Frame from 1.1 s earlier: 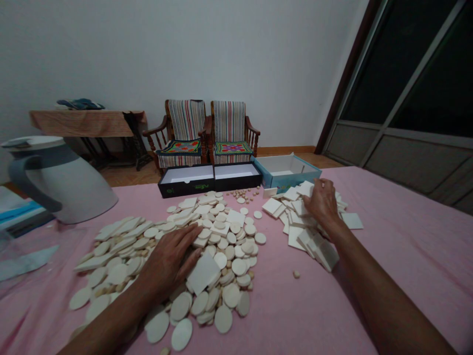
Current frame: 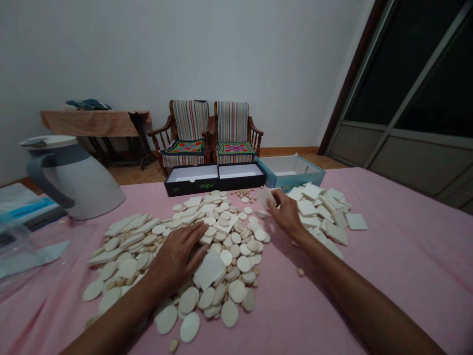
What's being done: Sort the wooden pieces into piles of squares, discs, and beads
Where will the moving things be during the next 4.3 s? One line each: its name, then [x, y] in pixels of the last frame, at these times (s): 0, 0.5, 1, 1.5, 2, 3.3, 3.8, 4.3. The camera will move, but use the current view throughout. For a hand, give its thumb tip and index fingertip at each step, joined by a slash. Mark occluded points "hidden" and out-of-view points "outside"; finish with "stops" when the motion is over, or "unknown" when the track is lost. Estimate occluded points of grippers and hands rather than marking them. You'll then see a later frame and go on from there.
bunch of wooden squares: hidden hidden hidden hidden [224, 227] [209, 231] [313, 186] hidden
left hand: [206, 247]/[210, 227] [206, 246]/[209, 227] [206, 239]/[209, 224] [197, 232]/[199, 226] [195, 233]/[198, 230] [190, 232]/[194, 229] stops
right hand: [270, 200]/[267, 198] [300, 198]/[297, 196] [289, 230]/[285, 221] [238, 236]/[234, 232] [224, 234]/[228, 223] [208, 242]/[211, 221] [308, 186]/[317, 178] [230, 225]/[226, 217]

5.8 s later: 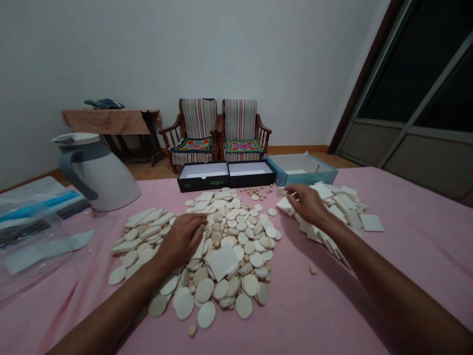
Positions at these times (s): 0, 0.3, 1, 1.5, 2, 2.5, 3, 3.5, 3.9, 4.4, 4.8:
pale wooden square: hidden hidden [225, 202] [317, 186] hidden hidden hidden hidden hidden hidden hidden
pale wooden square: hidden hidden hidden [207, 196] [208, 196] [209, 196] [214, 203] [264, 225] [327, 182] hidden hidden
left hand: [203, 227]/[208, 224] [203, 227]/[208, 225] [203, 227]/[208, 225] [205, 226]/[208, 222] [204, 205]/[205, 199] [212, 197]/[210, 193] [210, 208]/[220, 201] [263, 238]/[273, 211] [233, 226]/[234, 211] [198, 214]/[198, 211] [196, 215]/[198, 213]
right hand: [290, 196]/[284, 192] [247, 208]/[242, 207] [229, 208]/[229, 198] [313, 190]/[319, 182] [283, 216]/[277, 212] [275, 229]/[271, 230] [275, 229]/[271, 231] [270, 221]/[272, 237] [324, 185]/[321, 194] [282, 204]/[278, 207] [227, 207]/[222, 207]

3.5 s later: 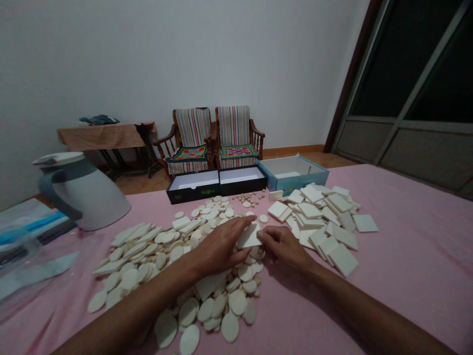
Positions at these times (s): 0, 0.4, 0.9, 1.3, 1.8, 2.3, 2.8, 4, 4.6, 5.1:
pale wooden square: [249, 237] [314, 186] hidden hidden hidden hidden hidden hidden hidden hidden
pale wooden square: hidden hidden hidden hidden [210, 214] [291, 191] hidden hidden hidden hidden
pale wooden square: hidden hidden hidden hidden hidden hidden hidden [212, 231] [314, 181] hidden
left hand: [250, 251]/[259, 221] [218, 239]/[220, 223] [186, 228]/[187, 225] [183, 230]/[187, 226] [183, 231]/[189, 228] [189, 235]/[189, 226] [188, 234]/[189, 226] [185, 236]/[188, 229] stops
right hand: [256, 232]/[260, 249] [312, 189]/[310, 198] [269, 213]/[267, 215] [217, 218]/[212, 218] [217, 216]/[217, 214] [297, 191]/[297, 192] [317, 187]/[315, 184] [223, 231]/[213, 228] [317, 188]/[319, 184] [231, 226]/[224, 221]

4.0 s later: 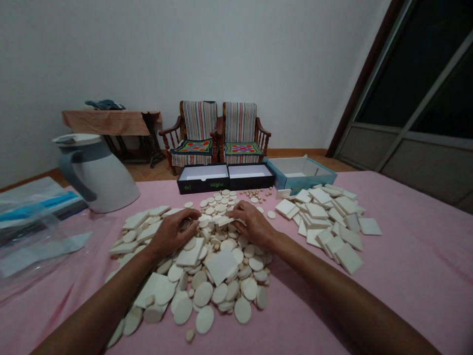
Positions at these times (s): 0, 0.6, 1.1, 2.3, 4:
pale wooden square: [224, 221] [324, 182] hidden hidden hidden
pale wooden square: hidden [224, 215] [225, 215] [334, 191] hidden
right hand: [235, 222]/[225, 218] [326, 189]/[327, 185] [241, 218]/[234, 213] [325, 188]/[333, 184] unknown

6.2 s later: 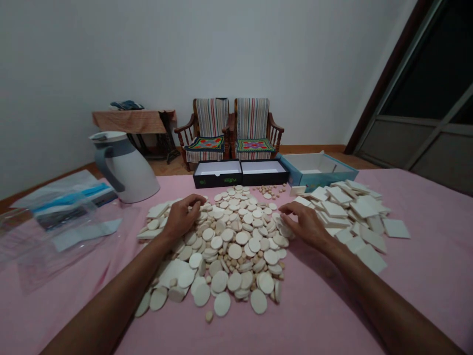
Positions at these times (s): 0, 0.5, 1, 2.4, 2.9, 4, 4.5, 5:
small stack of wooden squares: hidden hidden hidden hidden hidden [251, 224] [256, 233] [293, 202]
left hand: [199, 203]/[204, 203] [183, 198]/[177, 203] [206, 200]/[203, 206] [248, 213]/[252, 204] [225, 214]/[225, 210] [223, 211]/[225, 210] stops
right hand: [284, 214]/[280, 213] [282, 219]/[278, 220] [282, 220]/[277, 221] [279, 220]/[274, 218] [267, 230]/[262, 213] [260, 227]/[253, 213] [258, 239]/[255, 221] [289, 208]/[289, 190]

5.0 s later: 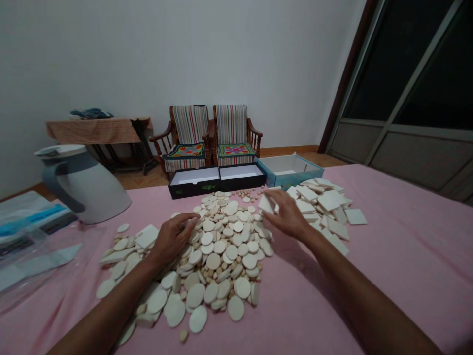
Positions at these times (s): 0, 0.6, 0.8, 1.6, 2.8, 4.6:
bunch of wooden squares: hidden [180, 219] [186, 220] [215, 227] [206, 226] hidden
left hand: [197, 220]/[198, 219] [185, 221]/[181, 216] [184, 221]/[184, 218] [201, 221]/[202, 216] [192, 219]/[193, 222] [158, 220]/[151, 226]
right hand: [264, 211]/[262, 194] [270, 205]/[266, 201] [268, 209]/[263, 206] [229, 245]/[225, 220] [224, 232]/[220, 219] [260, 225]/[257, 227]

